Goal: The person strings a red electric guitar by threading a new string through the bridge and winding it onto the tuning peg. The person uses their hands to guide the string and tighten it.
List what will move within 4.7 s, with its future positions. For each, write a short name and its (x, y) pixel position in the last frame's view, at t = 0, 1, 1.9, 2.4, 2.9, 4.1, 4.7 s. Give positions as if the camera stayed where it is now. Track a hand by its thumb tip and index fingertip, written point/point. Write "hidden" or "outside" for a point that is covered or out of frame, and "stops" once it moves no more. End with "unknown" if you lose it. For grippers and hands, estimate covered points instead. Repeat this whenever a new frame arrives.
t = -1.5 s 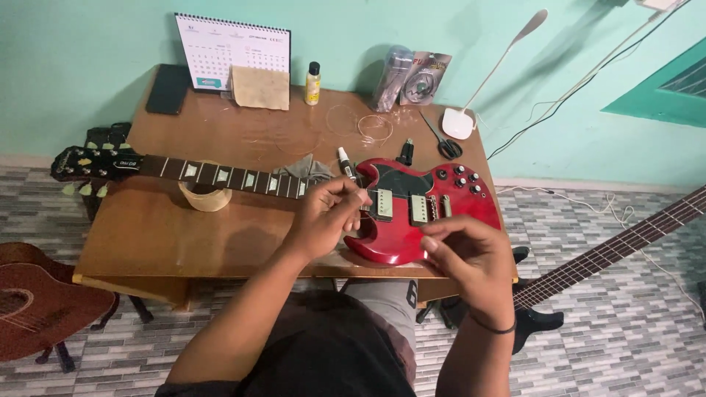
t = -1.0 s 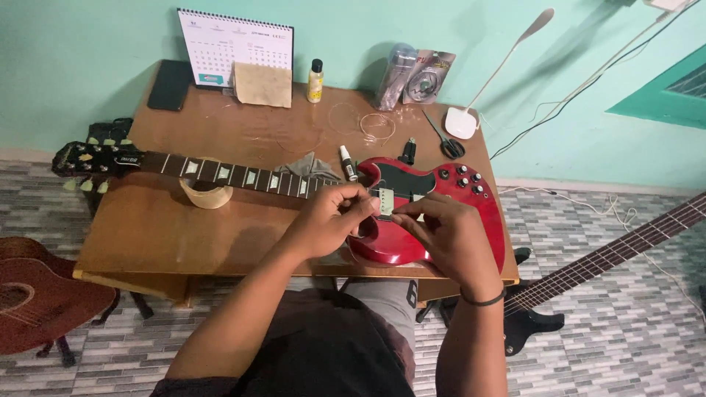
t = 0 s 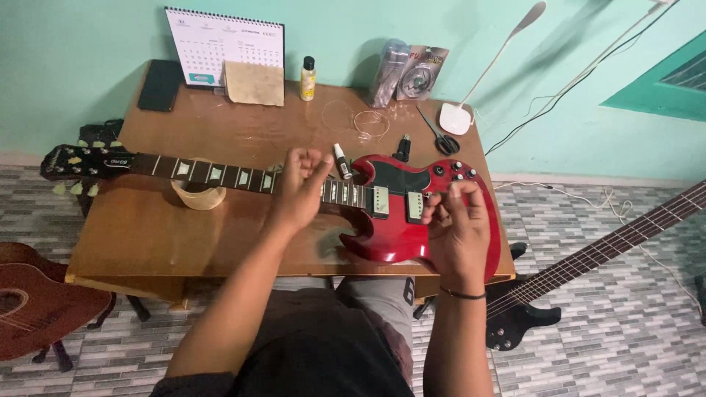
thin metal guitar string: (388, 176) (370, 206) (364, 208) (376, 200) (372, 205) (376, 199) (374, 180)
left hand: (328, 158)/(317, 158) (357, 170)/(370, 188) (370, 215)/(351, 206) (366, 196)/(354, 211) (365, 200)/(368, 167) (347, 187)/(351, 184) (315, 158)/(315, 158)
right hand: (455, 189)/(454, 188) (379, 235)/(387, 235) (378, 202)/(379, 203) (389, 201)/(392, 190) (388, 205)/(381, 204) (398, 223)/(395, 206) (439, 198)/(435, 200)

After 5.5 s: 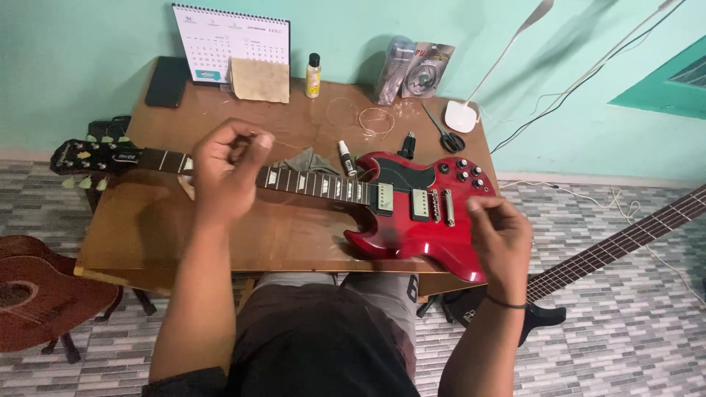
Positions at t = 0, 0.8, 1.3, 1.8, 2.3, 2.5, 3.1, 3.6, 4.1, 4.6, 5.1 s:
thin metal guitar string: (370, 174) (358, 187) (364, 184) (373, 179) (382, 182) (377, 181) (382, 183) (354, 182) (382, 171) (377, 184) (350, 186)
left hand: (270, 137)/(271, 137) (347, 172)/(348, 172) (345, 173)/(347, 174) (307, 147)/(309, 147) (343, 167)/(347, 166) (352, 174)/(355, 178) (358, 175)/(360, 178) (282, 136)/(286, 138) (333, 164)/(337, 171) (353, 174)/(353, 179) (283, 146)/(288, 151)
right hand: (468, 205)/(470, 204) (364, 221)/(369, 214) (384, 207)/(380, 211) (450, 223)/(447, 223) (415, 215)/(412, 216) (392, 201)/(393, 199) (389, 210)/(386, 213) (424, 231)/(420, 235) (430, 209)/(426, 213) (379, 208)/(379, 210) (405, 239)/(411, 254)

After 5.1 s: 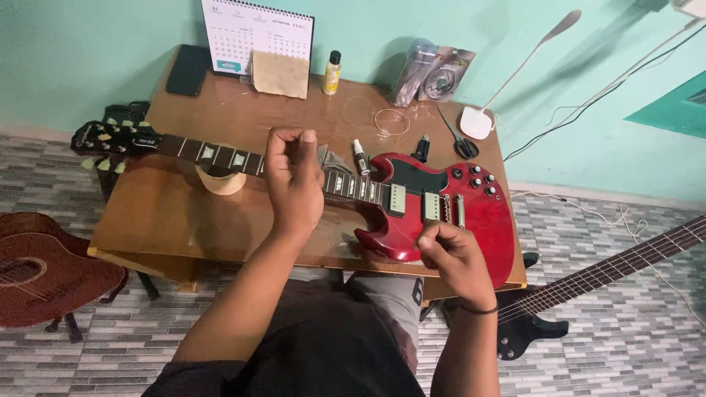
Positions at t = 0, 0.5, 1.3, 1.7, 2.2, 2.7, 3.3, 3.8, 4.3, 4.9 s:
thin metal guitar string: (370, 182) (398, 176) (398, 183) (399, 191) (412, 205) (412, 197) (421, 196) (421, 189) (408, 197) (415, 190)
left hand: (306, 138)/(311, 143) (352, 166)/(355, 171) (366, 170)/(368, 171) (384, 184)/(386, 189) (393, 217)/(403, 223) (371, 205)/(383, 201) (379, 202)/(384, 196) (399, 225)/(399, 218) (364, 190)/(364, 189) (377, 200)/(371, 197)
right hand: (420, 239)/(425, 255) (459, 212)/(454, 209) (389, 218)/(398, 224) (408, 205)/(422, 216) (431, 221)/(450, 229) (432, 244)/(442, 208) (468, 240)/(458, 239) (436, 201)/(447, 211) (433, 226)/(448, 195) (461, 219)/(456, 215)

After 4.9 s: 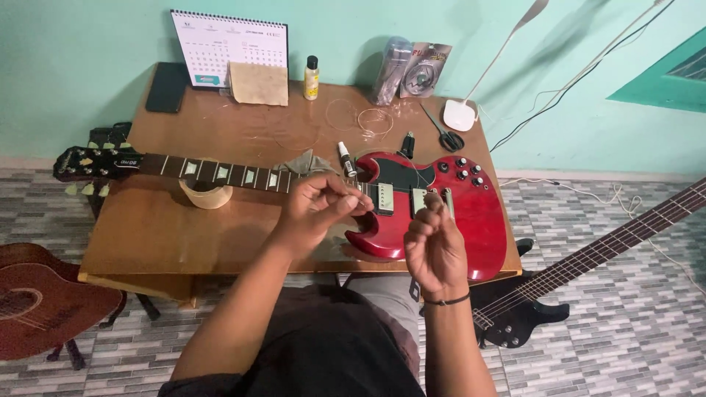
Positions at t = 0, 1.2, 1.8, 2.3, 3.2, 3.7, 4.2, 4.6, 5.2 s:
thin metal guitar string: (395, 187) (383, 198) (396, 196) (391, 199) (389, 200) (387, 202) (380, 226) (384, 221) (375, 219)
left hand: (356, 201)/(352, 199) (335, 182)/(335, 181) (380, 222)/(376, 218) (376, 218)/(376, 216) (367, 212)/(362, 207) (368, 214)/(372, 190) (361, 218)/(364, 215) (374, 242)/(372, 230) (369, 218)/(371, 216)
right hand: (443, 212)/(438, 209) (416, 225)/(412, 237) (425, 196)/(420, 200) (414, 200)/(421, 207) (426, 206)/(420, 199) (414, 199)/(415, 207) (403, 248)/(398, 249) (403, 213)/(406, 212) (402, 210)/(411, 217)

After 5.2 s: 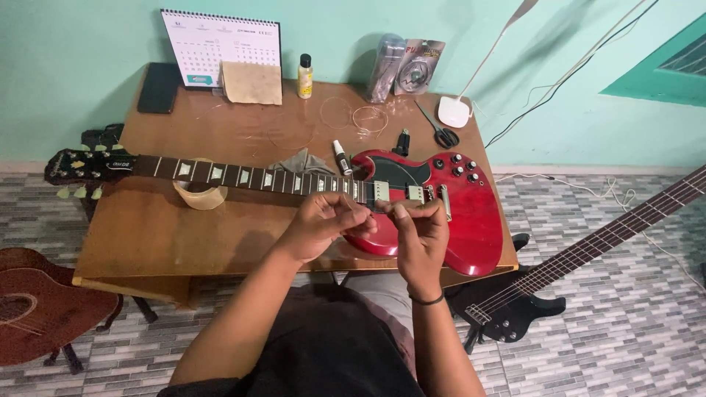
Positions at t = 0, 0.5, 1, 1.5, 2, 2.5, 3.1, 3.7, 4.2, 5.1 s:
left hand: (366, 217)/(368, 216) (354, 207)/(353, 197) (370, 235)/(370, 220) (378, 244)/(376, 225) (368, 226)/(366, 213) (364, 223)/(362, 212) (380, 243)/(380, 233) (379, 239)/(379, 230) (396, 251)/(390, 237) (366, 207)/(354, 226)
right hand: (400, 209)/(408, 216) (393, 212)/(394, 227) (399, 207)/(400, 212) (397, 207)/(404, 215) (389, 225)/(398, 204) (408, 227)/(406, 229) (387, 214)/(400, 217) (395, 223)/(398, 216) (408, 216)/(416, 221) (393, 218)/(382, 221)

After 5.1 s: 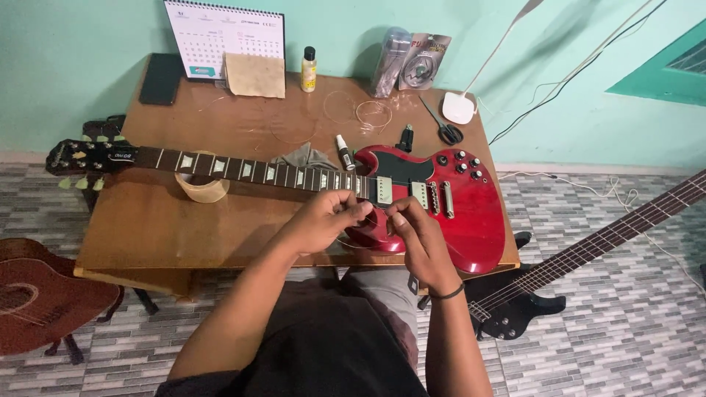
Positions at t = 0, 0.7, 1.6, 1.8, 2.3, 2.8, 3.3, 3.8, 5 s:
thin metal guitar string: (373, 223) (377, 219) (371, 225) (371, 221) (372, 221) (375, 219) (369, 218) (366, 213) (362, 211)
left hand: (371, 203)/(358, 222) (358, 193)/(353, 214) (358, 189)/(352, 206) (349, 181)/(344, 201) (350, 183)/(345, 202) (358, 189)/(354, 206) (348, 183)/(344, 201) (338, 181)/(337, 199) (342, 183)/(346, 195)
right hand: (398, 215)/(386, 217) (414, 218)/(410, 218) (404, 219)/(399, 203) (409, 225)/(398, 209) (403, 231)/(404, 235) (400, 212)/(405, 216) (401, 210)/(406, 204) (408, 217)/(408, 225) (389, 206)/(392, 199)

